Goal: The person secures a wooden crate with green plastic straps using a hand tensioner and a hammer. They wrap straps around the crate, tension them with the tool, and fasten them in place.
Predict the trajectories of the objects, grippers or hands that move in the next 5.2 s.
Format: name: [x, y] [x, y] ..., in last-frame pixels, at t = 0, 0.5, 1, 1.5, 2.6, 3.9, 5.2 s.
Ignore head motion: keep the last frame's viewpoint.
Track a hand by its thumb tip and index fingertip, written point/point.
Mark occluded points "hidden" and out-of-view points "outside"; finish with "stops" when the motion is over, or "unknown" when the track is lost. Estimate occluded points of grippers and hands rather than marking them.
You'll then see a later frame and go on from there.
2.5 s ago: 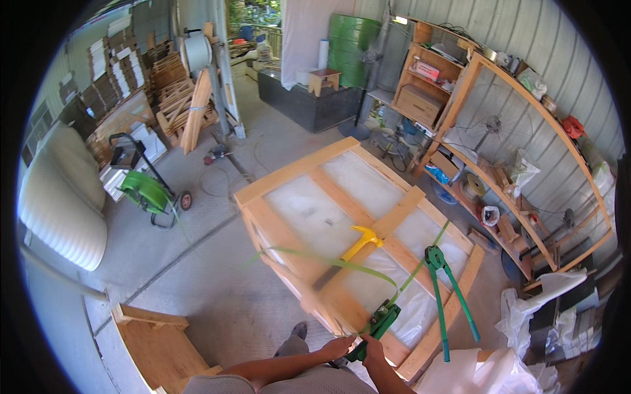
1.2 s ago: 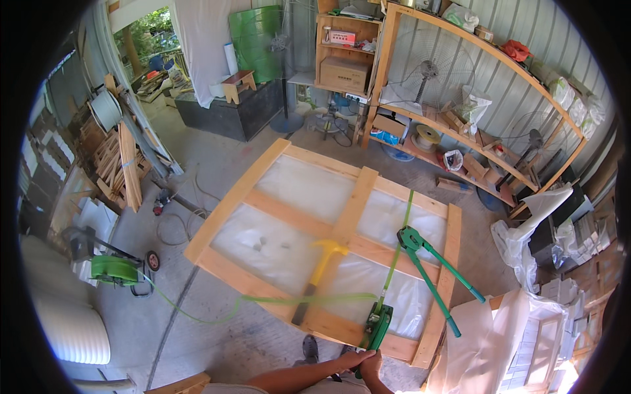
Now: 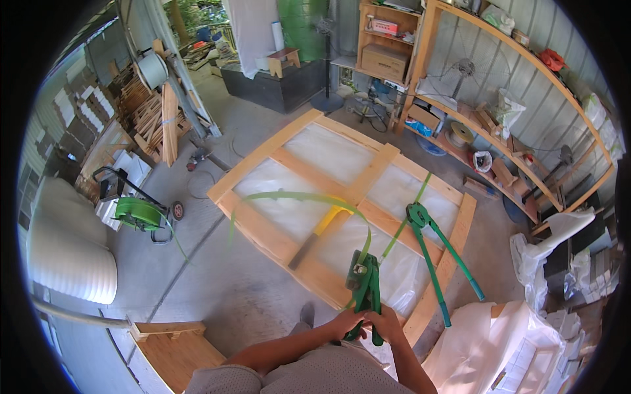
green strap tensioner: [365, 288] [342, 282] [344, 286] [345, 288] [339, 288] [336, 272] [331, 258]
green plastic strap from the reel: [306, 197] [306, 197] [306, 197] [314, 256] [302, 280] [170, 304] [119, 145]
left hand: [372, 310]/[373, 319] [333, 305]/[326, 313] [322, 303]/[316, 298] [339, 287]/[336, 277] [304, 273]/[300, 277] [224, 313]/[227, 317] [160, 203]/[163, 212]
right hand: [367, 314]/[364, 310] [342, 311]/[345, 316] [358, 306]/[362, 312] [356, 310]/[357, 315] [348, 309]/[347, 313] [340, 274]/[341, 281] [172, 199]/[171, 206]

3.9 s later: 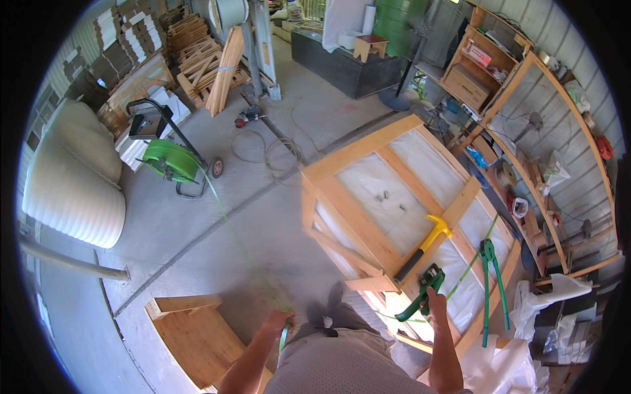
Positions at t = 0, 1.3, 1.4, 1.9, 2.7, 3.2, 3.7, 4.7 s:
green plastic strap from the reel: [286, 325] [218, 73] [218, 69] [261, 50] [292, 32] [333, 37] [336, 67] hidden
left hand: [292, 312]/[294, 316] [243, 169]/[245, 181] [245, 159]/[246, 171] [261, 127]/[265, 134] [283, 100]/[281, 107] [311, 97]/[305, 101] [312, 95]/[311, 98] [365, 83]/[364, 85]
right hand: [428, 290]/[425, 296] [255, 166]/[250, 174] [255, 162]/[250, 171] [282, 125]/[280, 131] [303, 94]/[300, 98] [339, 89]/[335, 93] [374, 107]/[369, 110] [384, 128]/[378, 130]

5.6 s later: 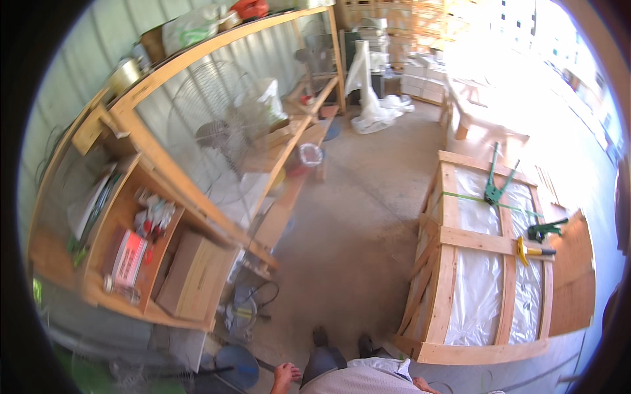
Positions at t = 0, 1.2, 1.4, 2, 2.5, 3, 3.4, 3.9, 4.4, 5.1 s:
green plastic strap from the reel: hidden [388, 254] [374, 292] [368, 238] [368, 212] [352, 195] [357, 197] [367, 204] [337, 177] [380, 211]
left hand: [291, 364]/[294, 366] [377, 262]/[373, 277] [377, 246]/[373, 259] [376, 209]/[378, 220] [356, 130]/[351, 138] [364, 159]/[366, 164] [345, 129]/[337, 131] [358, 132]/[361, 135] [352, 152]/[352, 155] [337, 193]/[332, 194]
right hand: [408, 380]/[409, 382] [388, 307]/[381, 312] [398, 347]/[399, 358] [360, 251]/[355, 270] [391, 295]/[395, 303] [345, 220]/[342, 239] [376, 255]/[384, 261] [360, 278]/[355, 294] [334, 182]/[334, 196] [440, 232]/[439, 225]

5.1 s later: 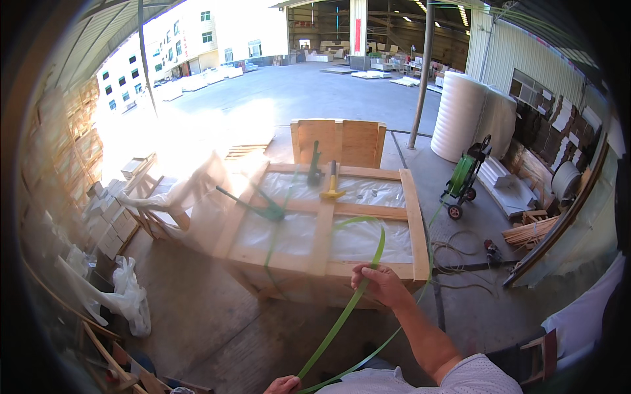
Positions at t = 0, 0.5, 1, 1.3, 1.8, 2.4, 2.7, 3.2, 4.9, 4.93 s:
green plastic strap from the reel: [333, 333] [332, 348] [340, 345] [325, 343] [328, 339] [327, 353] [328, 345] [331, 357] [349, 353] [350, 353]
left hand: [298, 382]/[299, 387] [324, 361]/[329, 369] [298, 388]/[303, 389] [318, 361]/[325, 370] [301, 385]/[303, 384] [319, 367]/[321, 376] [299, 383]/[303, 391] [322, 371]/[324, 378] outside outside
right hand: [366, 271]/[356, 272] [340, 329]/[340, 323] [370, 285]/[358, 288] [326, 326]/[322, 326] [354, 292]/[342, 292] [330, 336]/[329, 334] [365, 285]/[355, 286] [335, 341]/[335, 342] [382, 302]/[376, 302] [381, 303]/[375, 303]

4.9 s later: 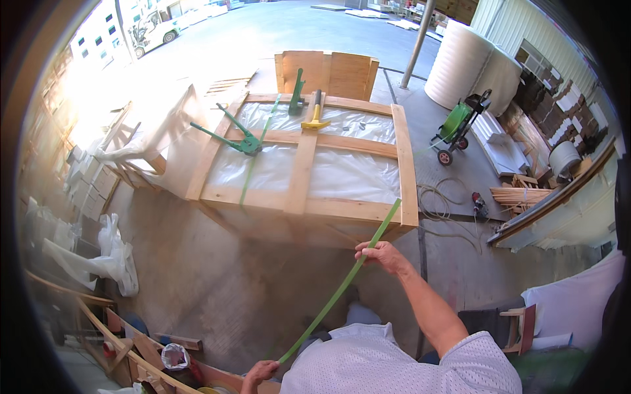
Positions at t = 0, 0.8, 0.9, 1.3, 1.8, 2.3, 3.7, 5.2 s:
green plastic strap from the reel: [330, 303] [352, 323] [356, 330] [359, 354] [366, 345] [359, 322] [339, 291] [391, 275]
left hand: [278, 363]/[279, 370] [328, 379]/[331, 385] [339, 382]/[342, 389] outside [341, 382]/[341, 385] [332, 338]/[333, 343] [327, 284]/[323, 286] [321, 297]/[318, 298]
right hand: [365, 250]/[359, 249] [369, 256]/[366, 261] [365, 262]/[363, 268] [343, 295]/[344, 300] [337, 289]/[340, 293] [339, 269]/[343, 273] [332, 273]/[332, 277] [412, 312]/[409, 316]

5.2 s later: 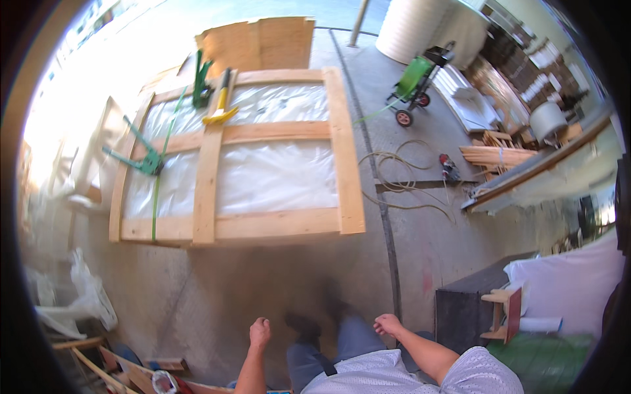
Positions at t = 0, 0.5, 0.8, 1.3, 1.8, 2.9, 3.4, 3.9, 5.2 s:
green plastic strap from the reel: [375, 111] [375, 111] [375, 111] [375, 111] [375, 111] [375, 111] [375, 111] [375, 111] [296, 152]
left hand: [266, 320]/[265, 319] [317, 276]/[316, 275] [353, 241]/[351, 239] [342, 174]/[339, 174] [337, 107]/[334, 107] [318, 86]/[307, 84] [322, 87]/[310, 82] [325, 91]/[312, 91] [310, 126]/[313, 129]
right hand: [376, 319]/[374, 323] [414, 291]/[412, 294] [436, 265]/[433, 267] [426, 255]/[425, 259] [432, 211]/[430, 214] [404, 103]/[403, 106] [381, 85]/[382, 89] [327, 54]/[328, 57] [305, 55]/[303, 56]

